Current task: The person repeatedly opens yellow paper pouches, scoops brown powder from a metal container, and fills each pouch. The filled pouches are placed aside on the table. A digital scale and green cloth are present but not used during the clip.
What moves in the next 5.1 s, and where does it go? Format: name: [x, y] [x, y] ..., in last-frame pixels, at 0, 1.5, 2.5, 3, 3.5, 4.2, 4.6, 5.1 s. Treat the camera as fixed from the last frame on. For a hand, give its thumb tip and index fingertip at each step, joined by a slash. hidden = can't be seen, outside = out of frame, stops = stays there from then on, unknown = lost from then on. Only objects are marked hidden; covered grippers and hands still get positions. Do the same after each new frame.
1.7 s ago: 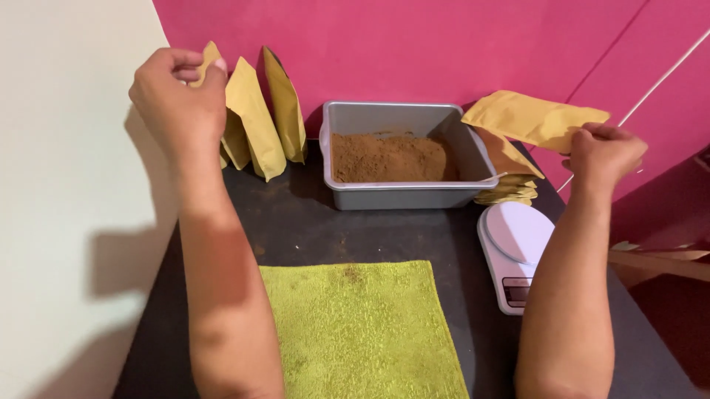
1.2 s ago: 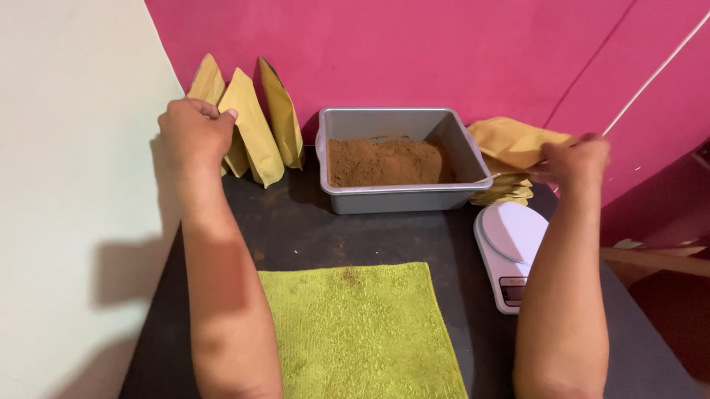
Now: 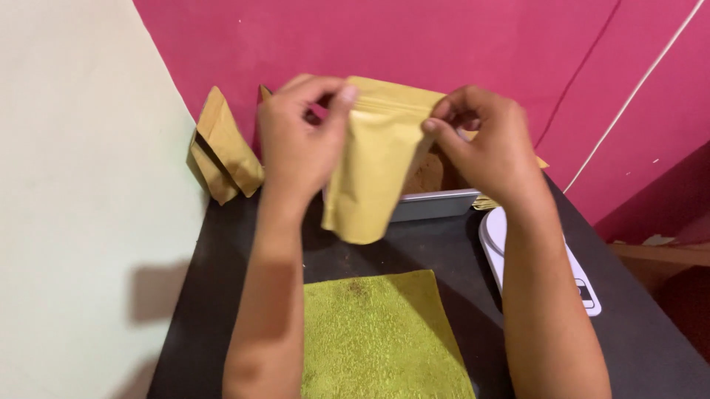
yellow stand-up paper pouch: [375, 158] [405, 145] [400, 212] [430, 257] [420, 228] [404, 217] [409, 188] [371, 151]
left hand: [351, 92]/[353, 88] [383, 114]/[383, 88] [403, 137]/[404, 139] [392, 199]/[392, 204] [402, 201]/[403, 184] [432, 214]/[439, 108] [432, 163]/[409, 76] [374, 107]/[318, 50]
right hand: [426, 126]/[431, 125] [425, 121]/[442, 118] [412, 149]/[414, 140] [432, 205]/[418, 199] [445, 188]/[433, 187] [453, 192]/[452, 194] [455, 144]/[457, 120] [400, 229]/[355, 163]

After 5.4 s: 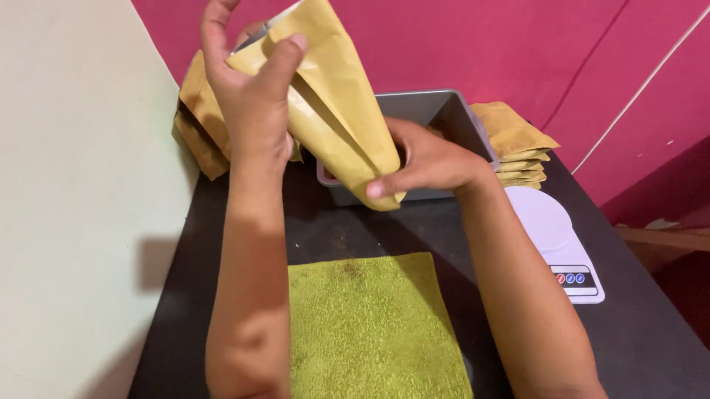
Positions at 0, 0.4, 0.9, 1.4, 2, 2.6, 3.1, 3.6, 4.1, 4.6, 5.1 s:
yellow stand-up paper pouch: [331, 105] [398, 66] [447, 140] [438, 124] [408, 86] [394, 104] [389, 127] [388, 108] [382, 120] [393, 111] [409, 95]
left hand: [301, 42]/outside [339, 42]/[262, 7] [429, 145]/[443, 132] [405, 123]/[416, 120] [377, 95]/[380, 93] [361, 115]/[362, 113] [338, 130]/[353, 134] [340, 111]/[350, 109] [327, 143]/[341, 146] [355, 108]/[365, 95] [347, 92]/[355, 82]
right hand: [368, 194]/[335, 144] [419, 120]/[426, 96] [450, 150]/[481, 114] [458, 78]/[480, 79] [433, 75]/[447, 53] [422, 73]/[436, 45] [412, 89]/[426, 74] [424, 106]/[424, 107] [426, 114]/[416, 112] [437, 102]/[430, 83] [465, 92]/[466, 76]

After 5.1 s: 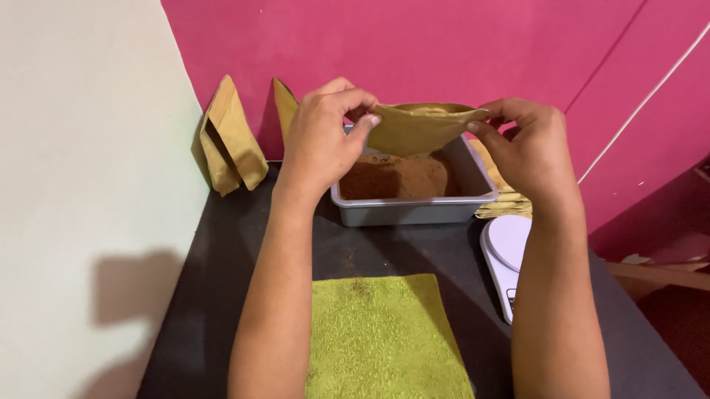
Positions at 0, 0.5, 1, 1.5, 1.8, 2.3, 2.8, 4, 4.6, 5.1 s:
yellow stand-up paper pouch: [423, 126] [472, 121] [528, 150] [511, 174] [508, 156] [517, 159] [499, 154] [513, 153] stops
left hand: [370, 121]/[378, 113] [430, 140]/[431, 111] [405, 150]/[404, 127] [398, 158]/[397, 137] [399, 162]/[396, 143] [398, 167]/[394, 151] [388, 178]/[388, 157] [473, 132]/[450, 74] [509, 270]/[500, 89] [516, 170]/[537, 143]
right hand: [470, 127]/[472, 113] [519, 123]/[524, 110] [556, 153]/[560, 148] [550, 194]/[532, 172] [516, 170]/[525, 179] [542, 179]/[535, 162] [531, 166]/[524, 155] [547, 95]/[486, 61] [531, 108]/[469, 183] [497, 117]/[453, 181]

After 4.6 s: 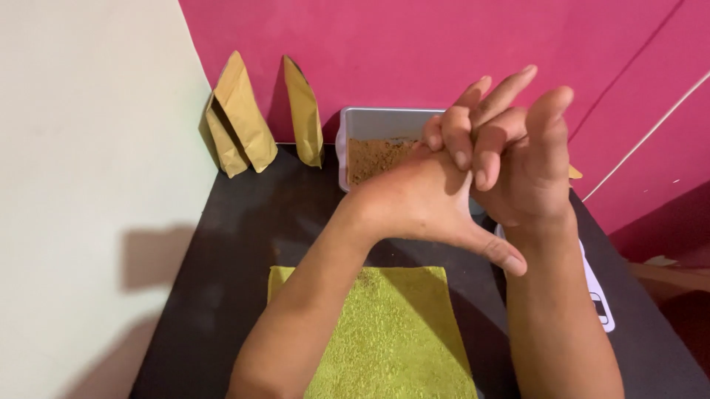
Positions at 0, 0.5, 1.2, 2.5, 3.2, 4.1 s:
left hand: [522, 278]/[527, 73] [540, 169]/[566, 137] [489, 170]/[465, 119] [504, 148]/[474, 129] [501, 145]/[473, 130] [495, 148]/[465, 132]
right hand: [563, 95]/[483, 180] [521, 105]/[465, 176] [447, 198]/[428, 218] [461, 230]/[446, 238] [475, 240]/[460, 241] [460, 230]/[449, 225]

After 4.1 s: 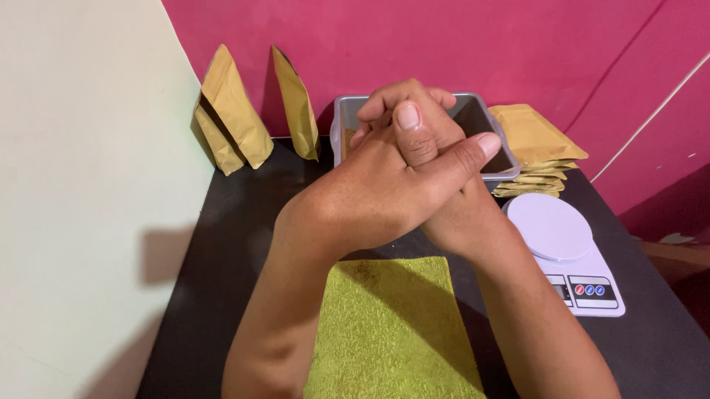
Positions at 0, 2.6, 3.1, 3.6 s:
left hand: [485, 134]/[457, 118] [442, 149]/[439, 139] [481, 138]/[463, 113] [483, 157]/[451, 122]
right hand: [459, 221]/[449, 216] [430, 199]/[422, 177] [386, 187]/[374, 145] [356, 180]/[341, 122]

